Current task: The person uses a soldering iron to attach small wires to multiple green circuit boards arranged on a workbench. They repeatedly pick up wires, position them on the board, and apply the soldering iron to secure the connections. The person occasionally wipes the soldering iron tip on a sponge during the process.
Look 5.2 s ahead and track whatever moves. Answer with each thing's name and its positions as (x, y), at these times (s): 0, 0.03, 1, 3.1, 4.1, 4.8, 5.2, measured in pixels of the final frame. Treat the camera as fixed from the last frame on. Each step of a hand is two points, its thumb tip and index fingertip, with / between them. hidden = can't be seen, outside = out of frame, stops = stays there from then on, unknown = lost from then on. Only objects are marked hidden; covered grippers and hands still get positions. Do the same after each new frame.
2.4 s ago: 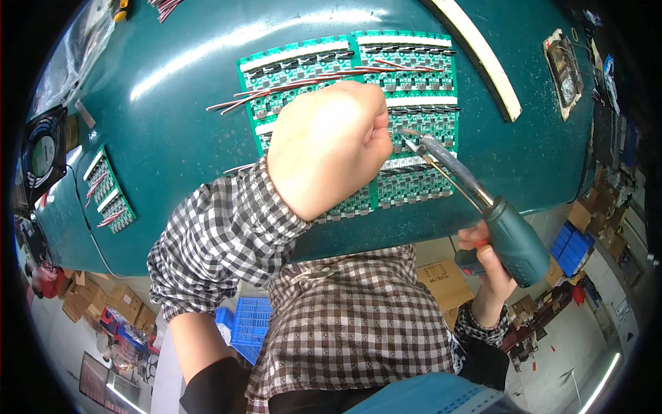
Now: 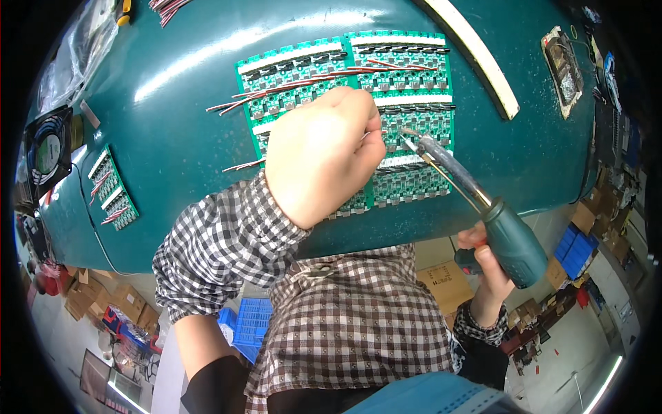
green soldering gun: (496, 214) (497, 214) (493, 216) (495, 216) (603, 174) (530, 213) (517, 205)
right hand: (469, 252)/(481, 218) (468, 252)/(482, 217) (459, 254)/(485, 214) (460, 255)/(483, 219) (589, 209)/(594, 197) (530, 243)/(501, 220) (519, 237)/(489, 215)

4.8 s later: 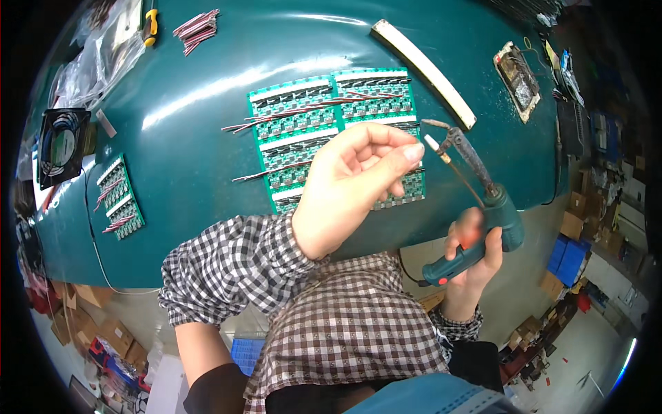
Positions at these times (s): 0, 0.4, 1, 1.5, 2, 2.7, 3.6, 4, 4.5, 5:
green soldering gun: (498, 203) (484, 197) (493, 200) (466, 226) (453, 229) (459, 230) (603, 231) (585, 204) (555, 196) (564, 152)
left hand: (412, 150)/(412, 144) (398, 134)/(405, 140) (368, 130)/(380, 133) (344, 153)/(345, 147) (346, 153)/(345, 148) (346, 155)/(345, 150) (345, 155)/(340, 150) (349, 160)/(344, 158) (346, 166)/(341, 162) (342, 162)/(338, 158)
right hand: (503, 229)/(473, 215) (492, 224)/(461, 212) (499, 219)/(471, 210) (442, 251)/(451, 233) (424, 256)/(443, 234) (427, 257)/(445, 235) (581, 224)/(574, 205) (563, 186)/(560, 179) (557, 212)/(538, 205) (557, 162)/(547, 161)

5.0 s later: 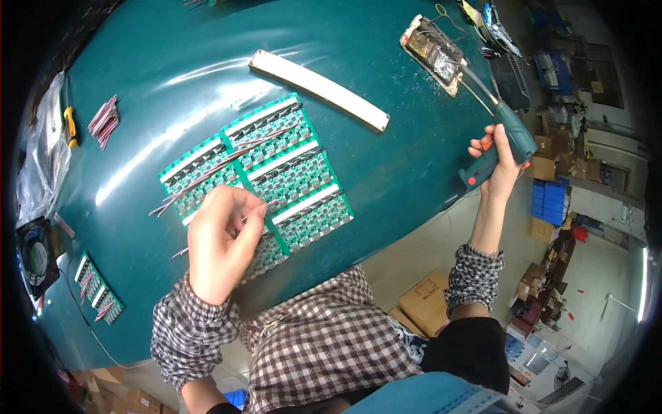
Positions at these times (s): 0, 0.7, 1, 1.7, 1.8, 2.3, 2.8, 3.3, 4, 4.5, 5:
green soldering gun: (505, 113) (504, 112) (505, 120) (505, 155) (493, 167) (459, 186) (431, 207) (412, 210) (408, 211) (402, 214) (402, 221)
short red and white wire: (267, 205) (266, 205) (266, 204) (264, 202) (265, 203) (267, 203) (263, 198) (254, 202) (261, 198) (272, 190) (273, 191)
left hand: (257, 212)/(252, 209) (255, 211)/(250, 211) (256, 213)/(251, 210) (255, 206)/(250, 204) (256, 210)/(251, 206) (258, 209)/(254, 203) (261, 198)/(256, 196) (253, 200)/(251, 194) (260, 193)/(256, 191) stops
right hand: (499, 126)/(488, 128) (498, 125)/(492, 127) (502, 131)/(492, 135) (501, 169)/(486, 160) (499, 185)/(476, 177) (473, 203)/(441, 208) (429, 240)/(419, 209) (412, 245)/(402, 219) (407, 243)/(399, 218) (398, 253)/(394, 227) (390, 260)/(390, 238)

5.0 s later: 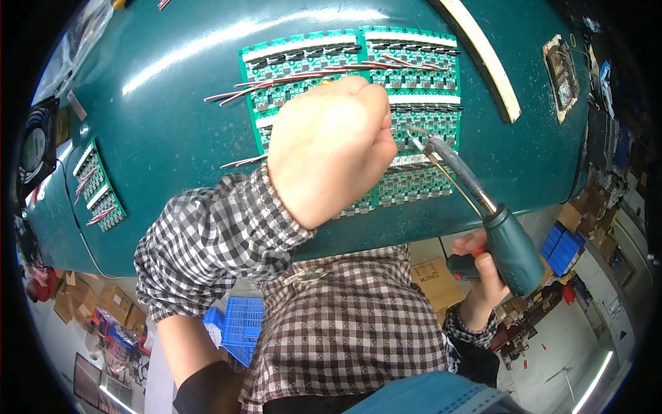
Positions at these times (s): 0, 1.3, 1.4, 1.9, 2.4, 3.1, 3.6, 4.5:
green soldering gun: (499, 220) (495, 218) (493, 219) (486, 221) (485, 220) (488, 221) (493, 220) (484, 222)
short red and white wire: (393, 128) (381, 128) (382, 128) (385, 127) (385, 127) (383, 128) (379, 129) hidden
right hand: (476, 255)/(476, 230) (472, 257)/(478, 226) (468, 257)/(476, 226) (452, 257)/(473, 226) (450, 258)/(472, 224) (453, 259)/(476, 225) (471, 256)/(469, 237) (451, 259)/(475, 224)

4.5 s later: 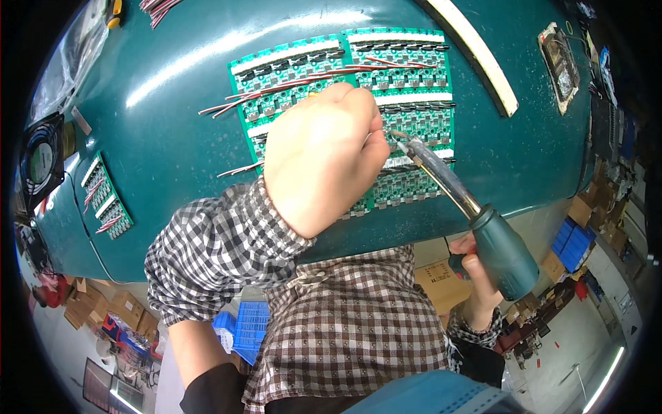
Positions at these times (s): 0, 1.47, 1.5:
right hand: (452, 259)/(476, 223) (471, 256)/(472, 240) (471, 256)/(472, 239)

